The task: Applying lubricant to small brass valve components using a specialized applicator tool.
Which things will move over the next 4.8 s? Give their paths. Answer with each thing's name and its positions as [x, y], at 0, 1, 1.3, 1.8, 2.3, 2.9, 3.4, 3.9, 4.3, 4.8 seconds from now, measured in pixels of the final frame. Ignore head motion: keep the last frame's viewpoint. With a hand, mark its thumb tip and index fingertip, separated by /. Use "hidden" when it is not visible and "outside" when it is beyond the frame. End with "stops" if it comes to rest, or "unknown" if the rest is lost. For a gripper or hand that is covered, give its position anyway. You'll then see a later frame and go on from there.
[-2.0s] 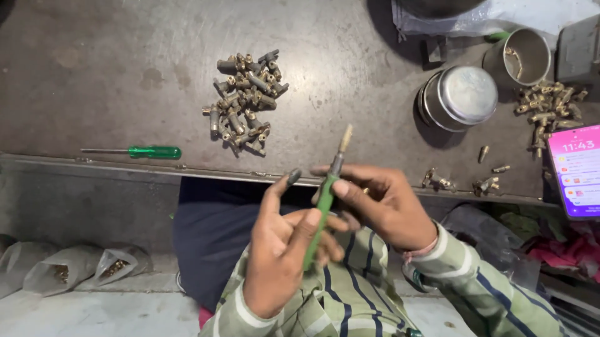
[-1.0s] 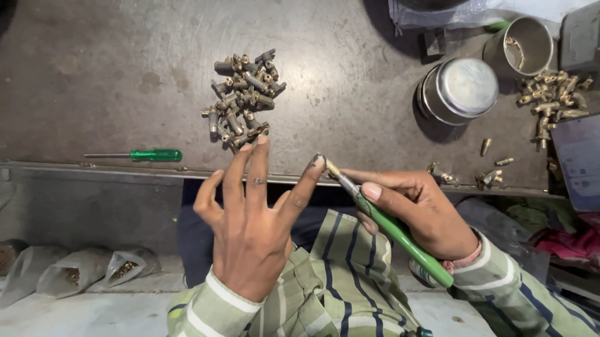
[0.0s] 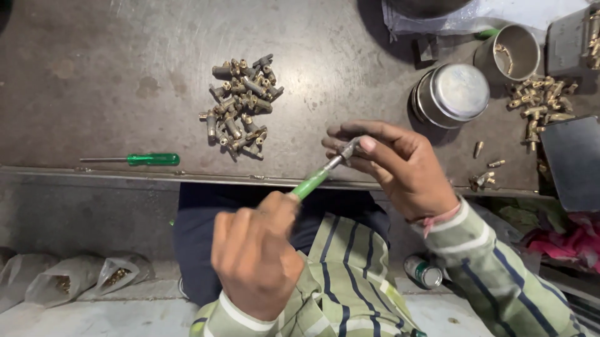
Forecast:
green-handled applicator tool: [305, 188] [308, 194] [314, 198] [303, 204] [311, 207] [316, 198] [303, 206] [356, 112] [217, 200] [219, 207]
brass valve body: [350, 150] [358, 152] [363, 153] [362, 156] [408, 112] [370, 157] [358, 161] hidden hidden hidden
left hand: [273, 219]/[287, 194] [294, 207]/[286, 187] [302, 214]/[290, 185] [294, 211]/[279, 182] [292, 215]/[290, 187] [304, 219]/[296, 197] [295, 218]/[281, 191] [341, 142]/[328, 86] [212, 210]/[185, 185] [214, 220]/[190, 200]
right hand: [365, 143]/[345, 126] [373, 147]/[362, 139] [377, 146]/[366, 139] [371, 158]/[353, 145] [428, 113]/[424, 120] [382, 161]/[371, 147] [367, 164]/[356, 153] [392, 134]/[374, 132] [331, 135]/[327, 128] [264, 139]/[263, 128]

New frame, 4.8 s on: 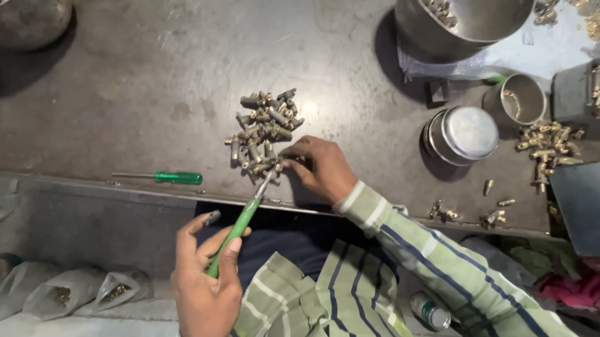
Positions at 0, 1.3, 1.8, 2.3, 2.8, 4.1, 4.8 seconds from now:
green-handled applicator tool: [240, 226] [269, 250] [326, 235] [287, 241] [334, 229] [401, 257] [339, 214]
brass valve body: [277, 164] [303, 210] [373, 185] [327, 199] hidden hidden [380, 194]
left hand: [235, 238]/[213, 217] [262, 262]/[252, 245] [316, 243]/[297, 210] [279, 252]/[267, 227] [326, 235]/[302, 195] [296, 234]/[337, 180] [341, 249]/[309, 197]
right hand: [284, 164]/[284, 154] [349, 193]/[340, 173] [363, 184]/[350, 164] [343, 196]/[337, 179] [354, 213]/[339, 216] [372, 216]/[350, 194] [350, 187]/[341, 183]

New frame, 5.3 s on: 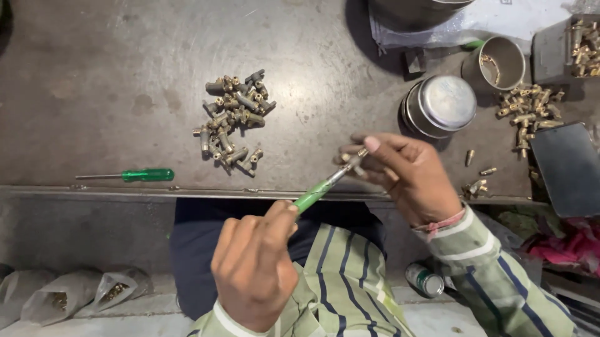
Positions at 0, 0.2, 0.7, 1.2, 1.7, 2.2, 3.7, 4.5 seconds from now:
green-handled applicator tool: [307, 199] [295, 211] [287, 209] [309, 206] [300, 219] [290, 203] [217, 227] [287, 211]
brass valve body: [354, 162] [362, 165] [348, 162] [353, 159] [378, 138] [343, 159] hidden hidden
brass valve body: [251, 162] [251, 162] [251, 162] [251, 162] [251, 162] [251, 162] [251, 162] [323, 163]
left hand: [283, 224]/[286, 204] [274, 223]/[264, 193] [272, 226]/[268, 204] [301, 220]/[294, 200] [294, 226]/[279, 199] [269, 231]/[285, 205] [214, 240]/[188, 215] [272, 221]/[264, 196]
right hand: [373, 144]/[355, 140] [376, 168]/[352, 140] [362, 154]/[346, 144] [366, 157]/[354, 152] [397, 131]/[382, 126] [362, 153]/[344, 147] [278, 166]/[274, 153] [334, 167]/[327, 152]

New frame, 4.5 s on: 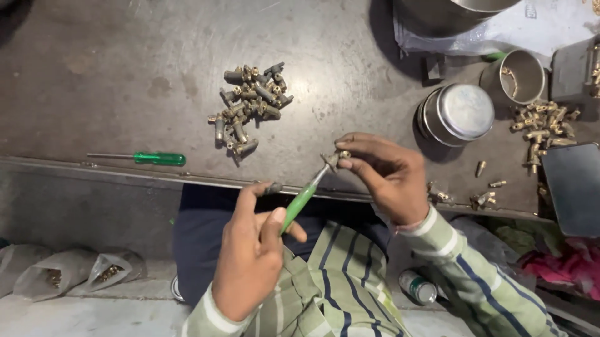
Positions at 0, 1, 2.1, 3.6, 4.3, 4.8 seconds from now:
green-handled applicator tool: [296, 205] [291, 215] [389, 244] [292, 201] [294, 209] [295, 204]
brass valve body: [337, 159] [359, 151] hidden [374, 147] [363, 171] [363, 158]
left hand: [280, 213]/[273, 188] [280, 222]/[267, 189] [299, 214]/[305, 163] [278, 214]/[261, 188] [275, 213]/[267, 186] [281, 217]/[268, 186]
right hand: [347, 164]/[340, 149] [366, 138]/[353, 124] [366, 206]/[343, 182] [389, 140]/[370, 126] [370, 172]/[352, 137] [375, 161]/[364, 137]

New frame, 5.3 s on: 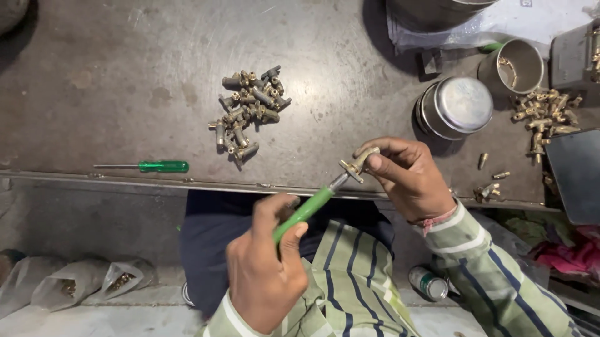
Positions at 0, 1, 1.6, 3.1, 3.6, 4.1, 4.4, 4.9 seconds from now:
green-handled applicator tool: [306, 211] [299, 204] [305, 200] [251, 208] [242, 208] [297, 200] [264, 240] [292, 217]
brass valve body: [263, 97] [263, 97] [263, 97] [263, 97] [302, 131] [330, 155] [292, 186] [329, 155]
left hand: [297, 221]/[287, 195] [280, 223]/[290, 211] [295, 217]/[281, 196] [248, 216]/[225, 196] [240, 215]/[216, 195] [279, 206]/[271, 185] [264, 247]/[240, 223] [282, 225]/[273, 198]
right hand: [374, 159]/[362, 152] [362, 159]/[350, 153] [382, 149]/[375, 134] [328, 114]/[323, 107] [318, 135]/[318, 132] [340, 172]/[345, 163] [324, 196]/[317, 173] [355, 142]/[346, 126]

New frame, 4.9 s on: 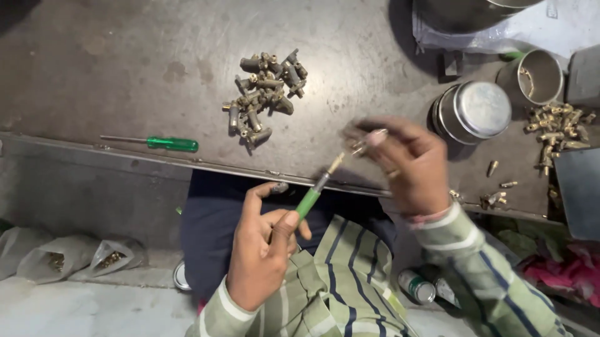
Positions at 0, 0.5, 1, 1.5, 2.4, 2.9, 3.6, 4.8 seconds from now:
green-handled applicator tool: [303, 208] [370, 212] [412, 244] [407, 232] [317, 202] [317, 188] [327, 196] [300, 190]
brass valve body: [360, 145] hidden hidden hidden [408, 160] [390, 147] [385, 154] [451, 119]
left hand: [293, 215]/[284, 188] [355, 226]/[318, 164] [329, 205]/[352, 157] [336, 211]/[344, 154] [296, 212]/[293, 180] [298, 198]/[299, 179] [313, 212]/[308, 180] [295, 199]/[278, 164]
right hand: [376, 137]/[367, 121] [372, 175]/[351, 166] [387, 199]/[361, 176] [392, 183]/[369, 164] [404, 169]/[387, 139] [400, 142]/[381, 133] [393, 151]/[382, 144] [444, 114]/[435, 109]

